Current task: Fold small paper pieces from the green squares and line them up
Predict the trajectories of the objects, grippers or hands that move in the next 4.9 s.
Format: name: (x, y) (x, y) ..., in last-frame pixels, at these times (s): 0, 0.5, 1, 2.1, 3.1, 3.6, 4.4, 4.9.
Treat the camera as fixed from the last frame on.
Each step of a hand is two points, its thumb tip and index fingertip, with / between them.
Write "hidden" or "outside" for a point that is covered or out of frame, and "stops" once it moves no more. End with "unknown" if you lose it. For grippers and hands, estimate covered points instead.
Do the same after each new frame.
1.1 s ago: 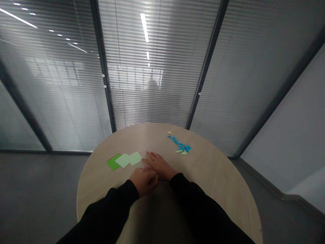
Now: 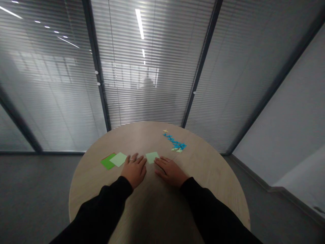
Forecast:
light green paper square (creased): (152, 157) (155, 164) (160, 166) (164, 168) (162, 164) (162, 166) stops
light green paper square (flat): hidden hidden (153, 166) (142, 156) stops
left hand: (145, 166)/(147, 160) (148, 167)/(147, 162) (149, 166)/(151, 161) (161, 177)/(161, 167) (159, 171)/(159, 170) (162, 167)/(163, 162) (159, 165)/(162, 164) (159, 164)/(161, 164)
right hand: (155, 172)/(154, 161) (154, 168)/(153, 159) (159, 171)/(159, 160) (162, 178)/(161, 164) (166, 166)/(166, 167) (165, 164)/(167, 161) (164, 163)/(164, 166) (164, 163)/(164, 166)

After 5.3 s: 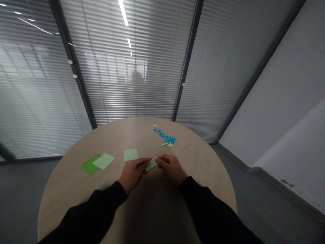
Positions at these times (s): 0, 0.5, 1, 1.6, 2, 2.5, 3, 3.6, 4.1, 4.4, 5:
light green paper square (creased): (151, 164) (150, 156) (146, 161) (151, 166) stops
left hand: (149, 162)/(151, 160) (148, 158)/(146, 153) (147, 156)/(146, 156) (152, 161)/(150, 157) (150, 158)/(150, 160) (149, 158)/(150, 161) (149, 158)/(151, 162) (149, 159)/(150, 164) (149, 158)/(149, 165) (150, 158)/(151, 166) (151, 160)/(151, 162)
right hand: (155, 159)/(156, 162) (156, 157)/(156, 159) (150, 164)/(151, 163) (154, 160)/(155, 163) (154, 160)/(155, 162) (154, 159)/(154, 163) (155, 158)/(155, 161) (156, 158)/(156, 162) (157, 158)/(157, 156) (150, 167)/(150, 167) (151, 161)/(151, 162)

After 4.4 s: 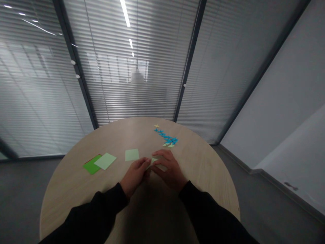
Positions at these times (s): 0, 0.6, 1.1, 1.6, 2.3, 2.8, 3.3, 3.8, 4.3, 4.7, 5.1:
left hand: (151, 159)/(152, 166) (152, 160)/(152, 162) (152, 160)/(152, 163) (151, 158)/(153, 164) (150, 157)/(148, 166) (150, 156)/(150, 164) (148, 156)/(149, 161) (151, 160)/(149, 168) (152, 161)/(152, 170) (153, 163)/(150, 156) (155, 163)/(154, 158)
right hand: (152, 167)/(151, 167) (153, 161)/(153, 163) (154, 161)/(152, 163) (154, 160)/(153, 162) (153, 158)/(153, 162) (154, 159)/(154, 163) (152, 160)/(152, 164) (154, 159)/(155, 159) (159, 155)/(158, 158) (158, 156)/(160, 163) (156, 158)/(161, 165)

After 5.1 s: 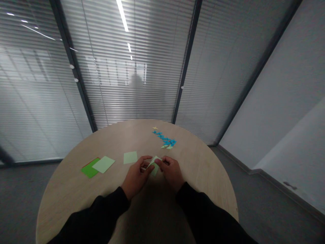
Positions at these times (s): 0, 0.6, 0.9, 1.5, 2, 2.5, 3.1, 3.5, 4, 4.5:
light green paper square (creased): (154, 165) (148, 159) (152, 156) (152, 161) (153, 162) (152, 164) (151, 163) (151, 162) (148, 164) (143, 160)
left hand: (153, 165)/(153, 160) (147, 159)/(143, 150) (151, 170)/(152, 158) (150, 163)/(150, 159) (149, 162)/(149, 160) (150, 162)/(150, 164) (150, 161)/(150, 163) (149, 160)/(149, 162) (154, 165)/(156, 166) (147, 158)/(148, 164)
right hand: (155, 160)/(160, 166) (154, 166)/(149, 162) (157, 161)/(156, 161) (156, 159)/(160, 154) (157, 159)/(159, 154) (154, 162)/(156, 155) (155, 159)/(156, 164) (152, 162)/(153, 168) (148, 168)/(147, 172) (145, 172)/(146, 172)

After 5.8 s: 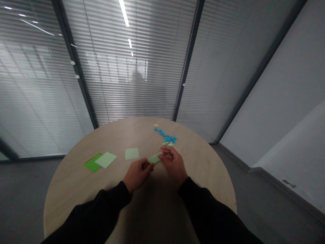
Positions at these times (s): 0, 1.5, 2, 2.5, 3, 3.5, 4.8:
left hand: (154, 164)/(152, 170) (152, 164)/(150, 159) (152, 160)/(148, 155) (150, 159)/(148, 155) (148, 157)/(144, 157) stops
right hand: (159, 155)/(161, 149) (158, 159)/(160, 157) (155, 160)/(157, 161) (155, 161)/(155, 157) (156, 161)/(155, 159) (155, 162)/(154, 162) (153, 167)/(150, 164)

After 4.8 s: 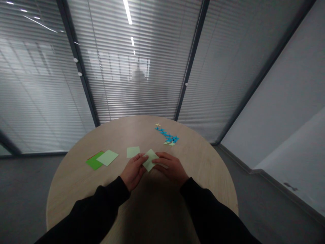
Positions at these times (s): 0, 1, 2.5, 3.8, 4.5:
left hand: (149, 156)/(148, 157) (153, 158)/(154, 158) (155, 160)/(153, 157) (148, 151)/(150, 156) (152, 154)/(152, 160)
right hand: (154, 166)/(151, 163) (155, 159)/(157, 162) (157, 157)/(159, 160) (154, 161)/(157, 163) (157, 160)/(159, 162)

